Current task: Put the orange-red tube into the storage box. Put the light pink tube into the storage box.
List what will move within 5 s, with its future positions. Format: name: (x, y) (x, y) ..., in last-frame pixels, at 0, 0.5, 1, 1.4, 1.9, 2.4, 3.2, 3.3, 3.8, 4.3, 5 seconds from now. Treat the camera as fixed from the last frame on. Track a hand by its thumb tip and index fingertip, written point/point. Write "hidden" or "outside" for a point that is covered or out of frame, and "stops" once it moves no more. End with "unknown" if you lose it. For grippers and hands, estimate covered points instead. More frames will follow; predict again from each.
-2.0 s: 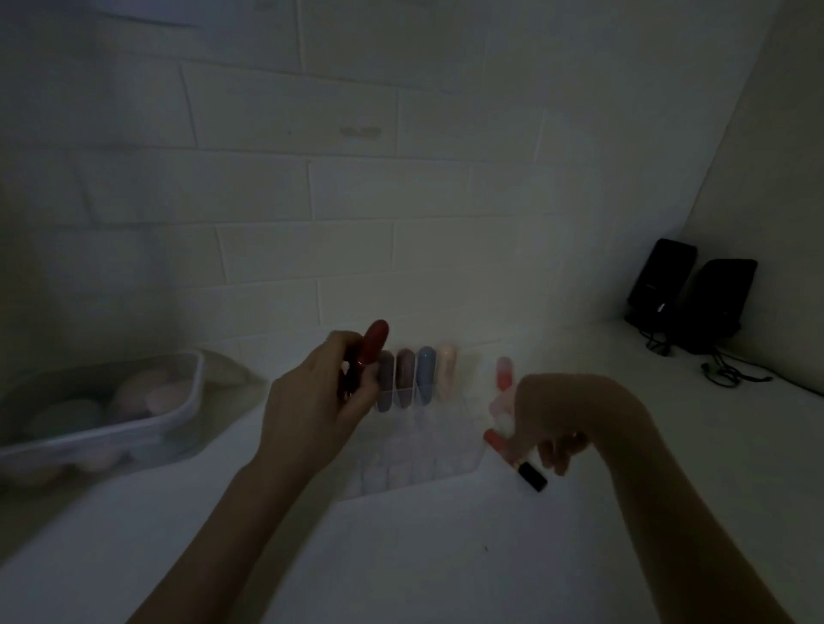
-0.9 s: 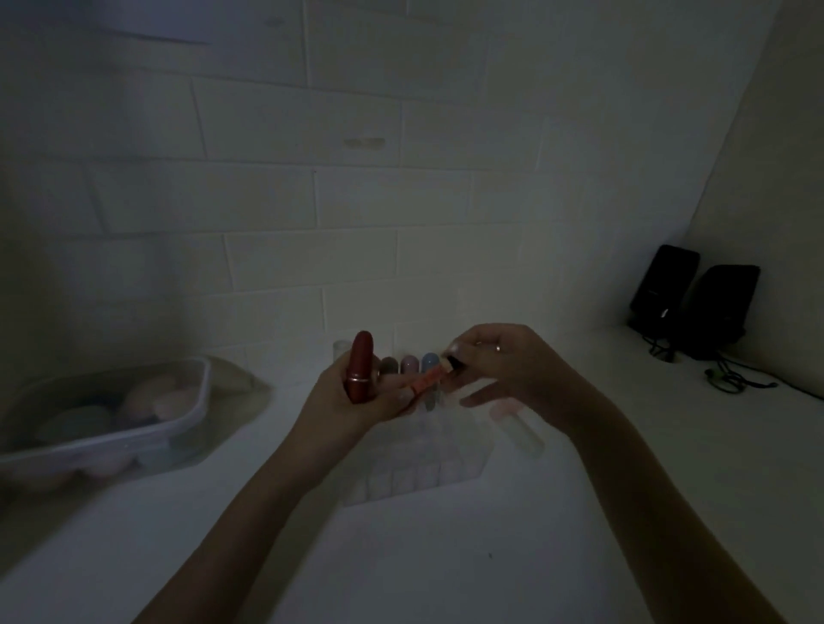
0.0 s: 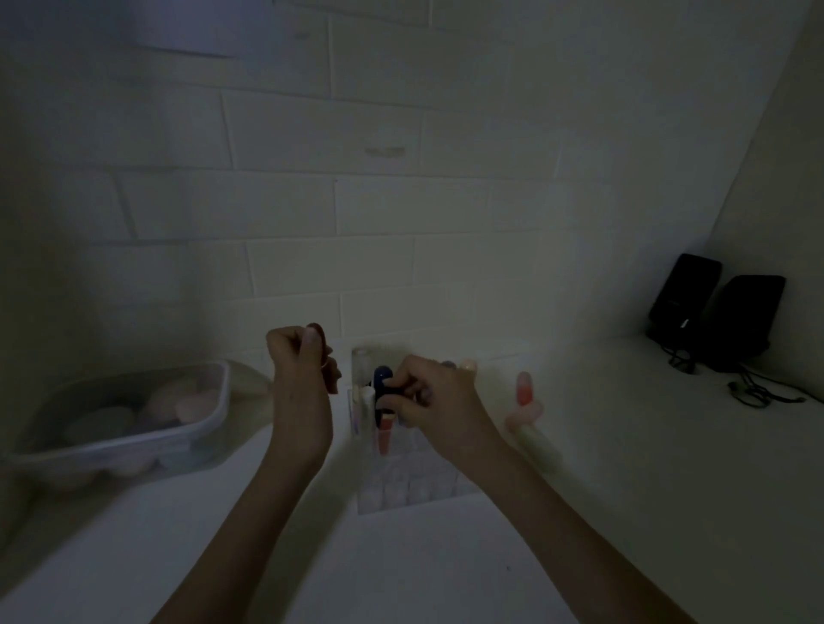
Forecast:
dark red lipstick: (318, 346) (377, 353) (415, 345) (420, 392) (411, 416) stops
coral and pink gradient tube: (524, 390) (524, 390) (524, 390) (524, 390) (524, 390) (524, 390) (510, 335) (477, 341) (441, 358) (442, 366) (432, 413)
left hand: (307, 330)/(314, 347) (386, 363)/(368, 339) (410, 383)/(386, 349) (356, 351)/(364, 358) (353, 352)/(361, 360) (361, 353)/(362, 357) (387, 367)/(374, 325) (410, 377)/(400, 329) (428, 395)/(429, 343) (431, 402)/(431, 388) (372, 362)/(358, 334)
right hand: (374, 394)/(383, 392) (409, 339)/(405, 312) (437, 327)/(429, 311) (424, 372)/(419, 360) (417, 386)/(408, 375) (539, 376)/(532, 371) (513, 338)/(509, 316) (495, 331)/(489, 324) (455, 344)/(445, 330) (457, 339)/(433, 320) (443, 398)/(431, 381)

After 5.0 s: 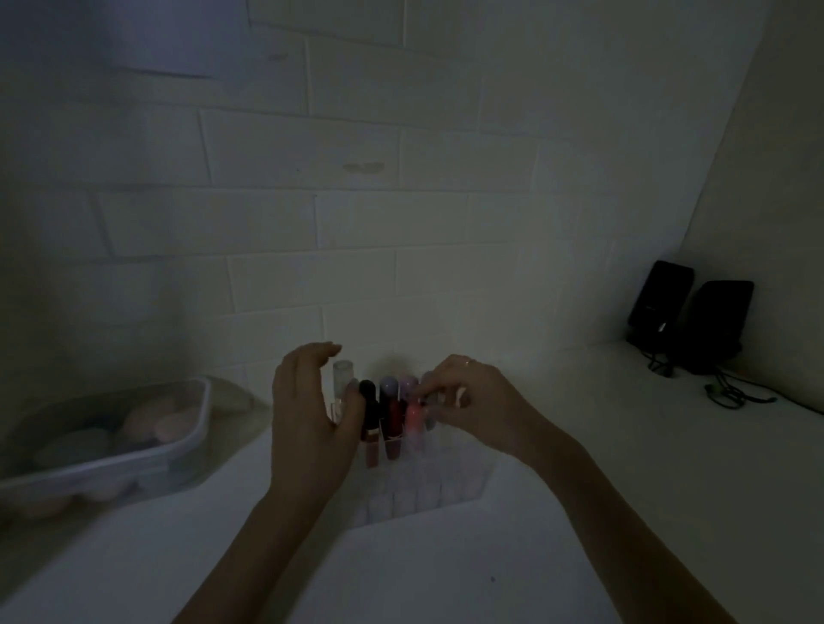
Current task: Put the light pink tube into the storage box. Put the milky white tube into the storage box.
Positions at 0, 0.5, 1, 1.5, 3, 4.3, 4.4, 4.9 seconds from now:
light pink tube: (505, 426) (504, 425) (495, 393) (433, 410) (438, 424) stops
milky white rounded tube: (526, 455) (526, 455) (526, 455) (526, 455) (518, 452) (434, 393) (435, 393) (474, 386)
left hand: (353, 376)/(339, 348) (360, 380)/(363, 373) (358, 378)/(351, 363) (423, 416)/(423, 369) (386, 405)/(389, 398) (428, 423)/(410, 390) (423, 430)/(423, 413) (358, 384)/(345, 364)
right hand: (426, 409)/(414, 392) (493, 414)/(490, 403) (490, 400)/(487, 390) (434, 415)/(422, 401) (495, 460)/(509, 434) (443, 393)/(431, 377) (440, 390)/(428, 374) (477, 382)/(471, 365)

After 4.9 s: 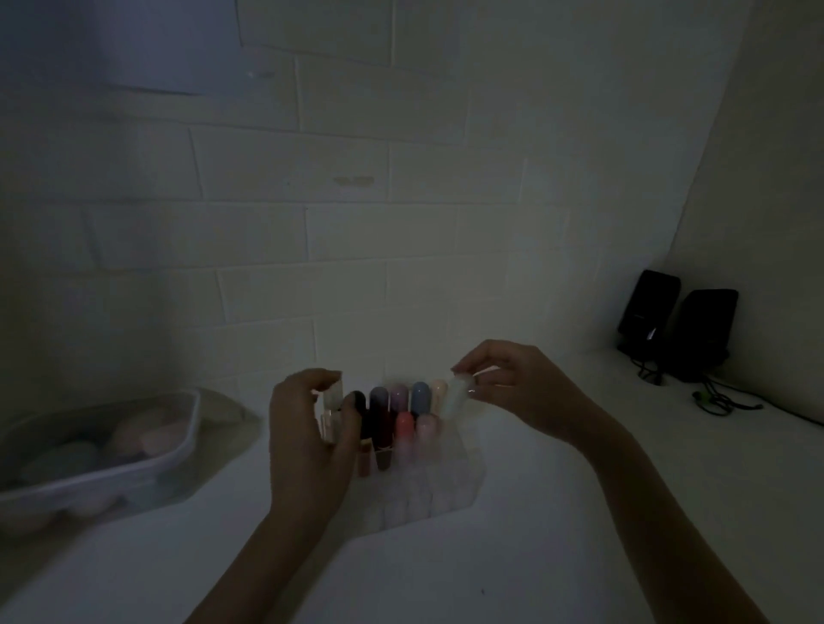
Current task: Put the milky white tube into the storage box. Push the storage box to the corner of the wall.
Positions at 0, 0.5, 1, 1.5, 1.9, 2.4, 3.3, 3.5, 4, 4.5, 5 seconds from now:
milky white rounded tube: (455, 398) (448, 431) (324, 421) stops
clear gridded lipstick storage box: (408, 481) (408, 481) (408, 481) (408, 481) (408, 481) (408, 481) (325, 452) (294, 442) (259, 436) stops
slim white lip balm stick: hidden (339, 438) (339, 438) (339, 438) (339, 438) (339, 438) (339, 438) (339, 438) (339, 438) (201, 394) (207, 386)
left hand: (347, 395)/(334, 375) (310, 392)/(311, 376) (307, 404)/(311, 383) (313, 406)/(324, 393) (325, 424)/(345, 414) (337, 438)/(341, 418) (291, 476)/(250, 392) (253, 462)/(252, 452) (237, 502)/(246, 463) (242, 451)/(236, 451) (209, 402)/(193, 390)
right hand: (466, 392)/(460, 374) (448, 428)/(438, 409) (444, 453)/(449, 447) (376, 419)/(369, 405) (356, 418)/(349, 406) (357, 418)/(356, 400) (387, 421)/(373, 417) (357, 414)/(346, 409) (275, 382)/(286, 375) (199, 374)/(214, 365) (216, 407)/(224, 402)

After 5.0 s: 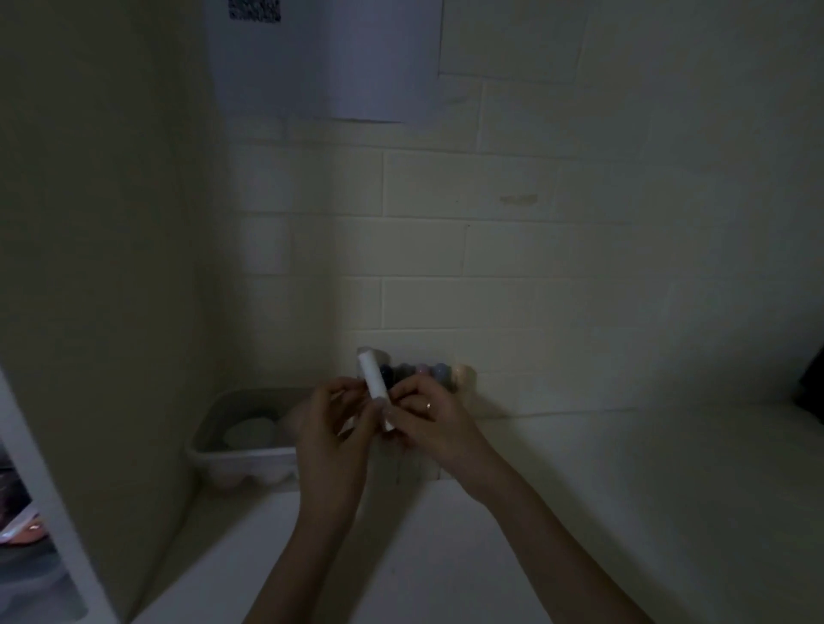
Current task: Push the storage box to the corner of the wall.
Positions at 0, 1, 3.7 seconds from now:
slim white lip balm stick: (376, 387) (371, 376) (363, 399)
left hand: (377, 402)/(367, 389) (337, 398)/(345, 390) unknown
right hand: (381, 408)/(387, 403) (374, 366)/(387, 353) (475, 397)/(466, 394)

